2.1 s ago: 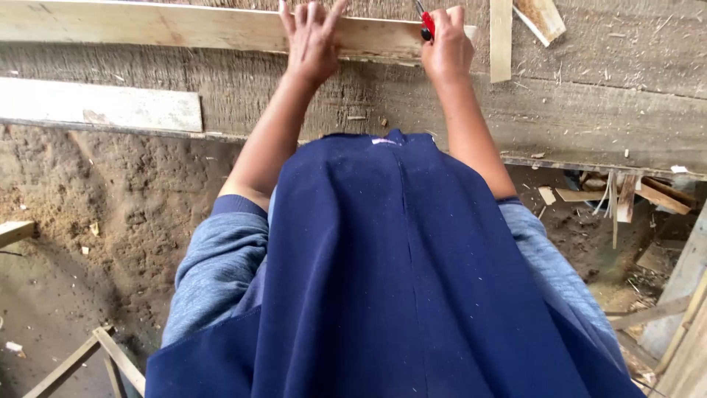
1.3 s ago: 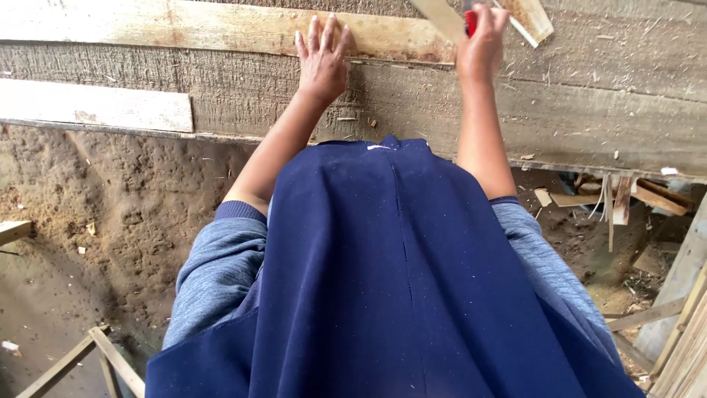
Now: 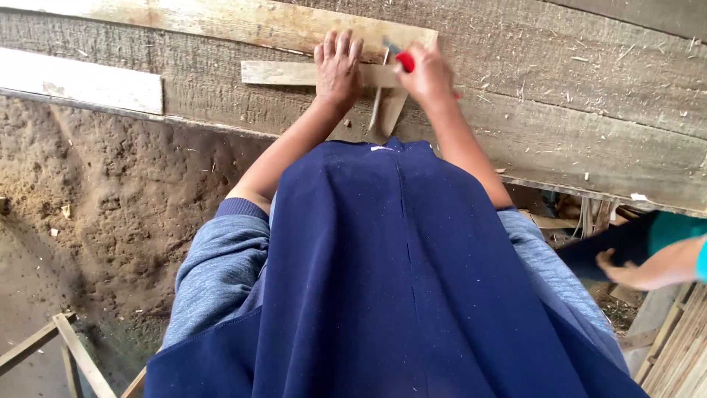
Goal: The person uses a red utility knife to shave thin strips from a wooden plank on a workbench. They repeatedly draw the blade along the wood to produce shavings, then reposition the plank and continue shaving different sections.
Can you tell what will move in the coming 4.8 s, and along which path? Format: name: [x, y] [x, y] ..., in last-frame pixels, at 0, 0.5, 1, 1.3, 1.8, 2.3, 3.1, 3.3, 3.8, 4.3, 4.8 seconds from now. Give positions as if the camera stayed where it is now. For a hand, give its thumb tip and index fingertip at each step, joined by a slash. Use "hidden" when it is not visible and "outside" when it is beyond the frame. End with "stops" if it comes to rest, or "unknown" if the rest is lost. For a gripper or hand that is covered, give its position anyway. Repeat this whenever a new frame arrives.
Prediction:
red utility knife: [408, 62] [350, 51] [398, 29] [446, 68] [522, 79] [616, 4] outside outside outside outside outside
very long stained wooden plank: [221, 18] [218, 17] [208, 0] outside [445, 7] outside outside outside outside outside outside
small narrow wood slat: [323, 74] [321, 88] [300, 64] stops
left hand: [349, 75]/[359, 40] [320, 79]/[322, 69] [286, 25]/[282, 27] [341, 14]/[336, 26] [461, 48]/[443, 51] outside outside outside outside outside outside
right hand: [399, 66]/[406, 58] [350, 70]/[349, 8] [407, 51]/outside [425, 49]/[433, 53] [527, 48]/[522, 62] outside outside outside outside outside outside

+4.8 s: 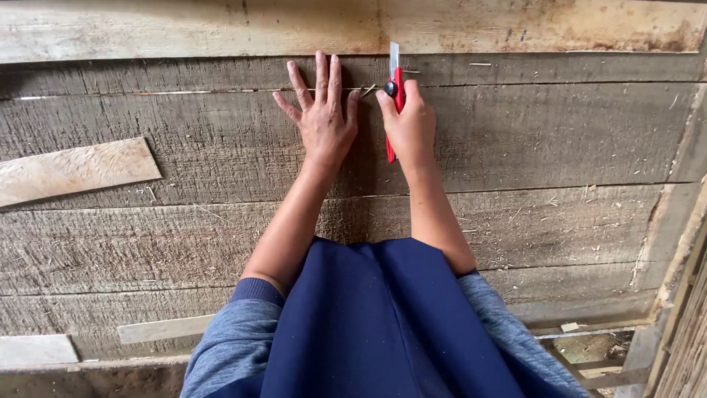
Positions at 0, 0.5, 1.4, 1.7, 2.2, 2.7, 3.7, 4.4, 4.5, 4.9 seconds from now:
red utility knife: [395, 99] [385, 71] [405, 70] [419, 69] [356, 37] [344, 23] [340, 20] [362, 54] [375, 40] [370, 69]
left hand: [359, 92]/[333, 57] [353, 87]/[334, 52] [353, 83]/[321, 50] [352, 83]/[319, 50] [354, 83]/[320, 49] [356, 88]/[323, 48] [349, 88]/[322, 49] [351, 84]/[319, 51] [351, 83]/[320, 48] [337, 82]/[311, 49]
right hand: [380, 92]/[395, 99] [375, 80]/[394, 75] [404, 85]/[416, 63] [413, 83]/[427, 65] [358, 57]/[367, 17] [348, 43]/[354, 3] [345, 42]/[351, 2] [362, 69]/[375, 36] [375, 57]/[384, 25] [369, 84]/[375, 53]

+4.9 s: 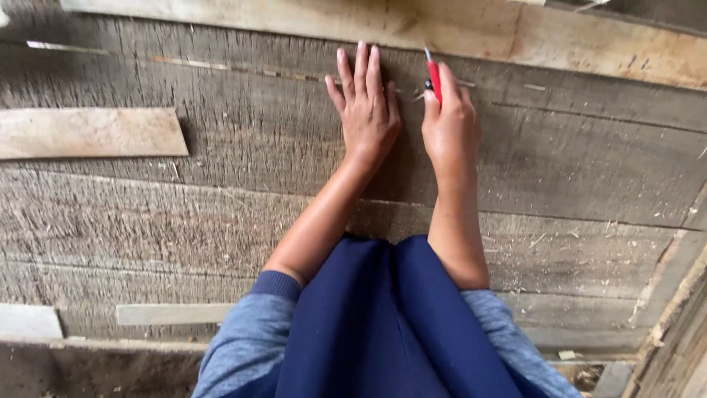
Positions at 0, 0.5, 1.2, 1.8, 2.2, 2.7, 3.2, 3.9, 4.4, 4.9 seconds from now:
red utility knife: [434, 80] [433, 66] [434, 65] [427, 143] [352, 239] [279, 304] [54, 348] outside outside outside
left hand: [392, 86]/[373, 48] [399, 83]/[379, 44] [404, 82]/[381, 44] [375, 136]/[366, 106] [341, 223]/[335, 202] [282, 296]/[294, 273] [99, 339]/[104, 342] outside outside outside
right hand: [431, 94]/[442, 64] [431, 83]/[441, 53] [433, 79]/[441, 56] [414, 151]/[424, 136] [345, 254]/[355, 234] [277, 319]/[282, 298] [62, 362]/[66, 343] outside outside outside

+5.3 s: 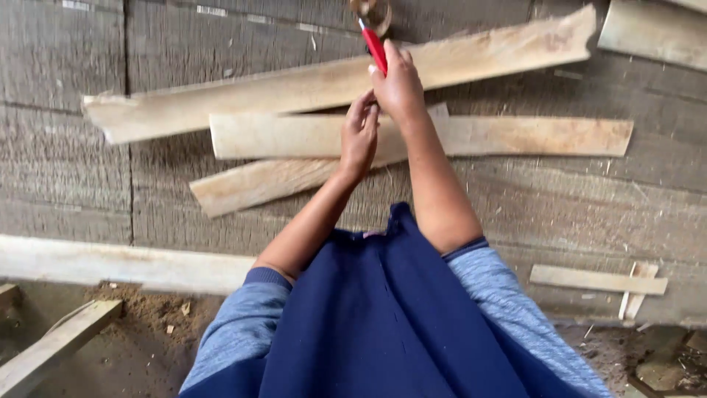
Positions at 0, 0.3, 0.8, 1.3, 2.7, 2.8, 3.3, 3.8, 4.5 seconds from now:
red utility knife: [376, 50] [389, 16] outside [399, 54] [437, 145] [424, 141] [420, 119] [439, 94] [406, 77]
smooth medium-length wooden plank: [420, 136] [420, 136] [420, 136] [420, 136] [283, 131] [300, 125] [385, 112] [385, 97] [383, 42]
long wooden plank with ragged ends: [342, 84] [342, 84] [342, 84] [341, 79] [362, 207] stops
left hand: [375, 106]/[375, 89] [388, 63]/[387, 42] [383, 68]/[386, 53] [389, 86]/[391, 82] [352, 137]/[350, 123] [365, 140]/[369, 103] [389, 152]/[391, 133] [387, 133]/[386, 122] [361, 76]/[339, 47]
right hand: [374, 64]/[389, 38] [390, 29]/outside outside [421, 74]/[401, 36] [436, 142]/[442, 134] [433, 154]/[446, 124] [436, 133]/[429, 111] [459, 113]/[450, 86] [400, 88]/[414, 80]

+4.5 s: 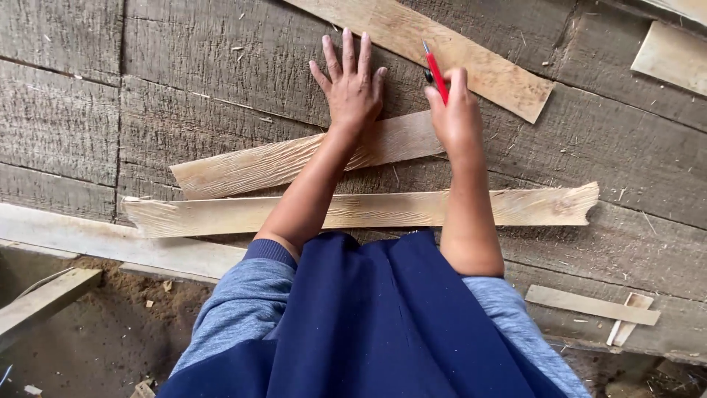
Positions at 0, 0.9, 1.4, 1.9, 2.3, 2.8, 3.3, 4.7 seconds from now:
red utility knife: [436, 77] [476, 34] [485, 37] [488, 34] [478, 26] outside [407, 26] [447, 110]
smooth medium-length wooden plank: [414, 35] outside outside outside outside outside [336, 21] [412, 71]
left hand: [385, 69]/[366, 35] [377, 38]/[362, 5] [386, 17]/outside [378, 7]/outside outside outside [317, 27]/[265, 7] [329, 96]/[333, 28]
right hand: [428, 88]/[444, 81] [468, 56]/[474, 49] [473, 60]/[479, 57] [477, 55]/[480, 50] [468, 45]/[469, 44] outside [409, 55]/[409, 34] [431, 106]/[437, 109]

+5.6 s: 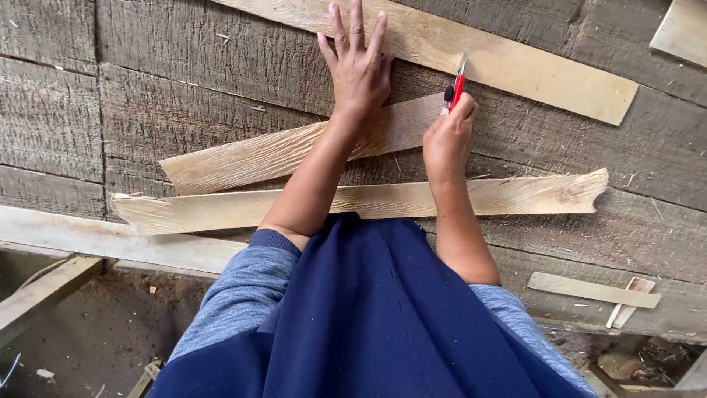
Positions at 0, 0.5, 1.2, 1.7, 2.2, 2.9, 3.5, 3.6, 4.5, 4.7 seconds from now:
red utility knife: [457, 88] [428, 83] [418, 47] [431, 51] [436, 43] [426, 8] [439, 2] outside outside outside
smooth medium-length wooden plank: [420, 39] [418, 32] [431, 18] [414, 19] outside outside outside outside outside outside
left hand: [391, 54]/[383, 13] [386, 35]/[388, 8] [380, 36]/outside [407, 32]/outside unknown
right hand: [447, 113]/[457, 100] [422, 105]/[430, 91] [415, 70]/[422, 51] [425, 69]/[431, 56] [435, 65]/[447, 35] [418, 38]/[433, 5] [433, 32]/[449, 6] [417, 25]/outside [373, 7]/outside [377, 3]/outside

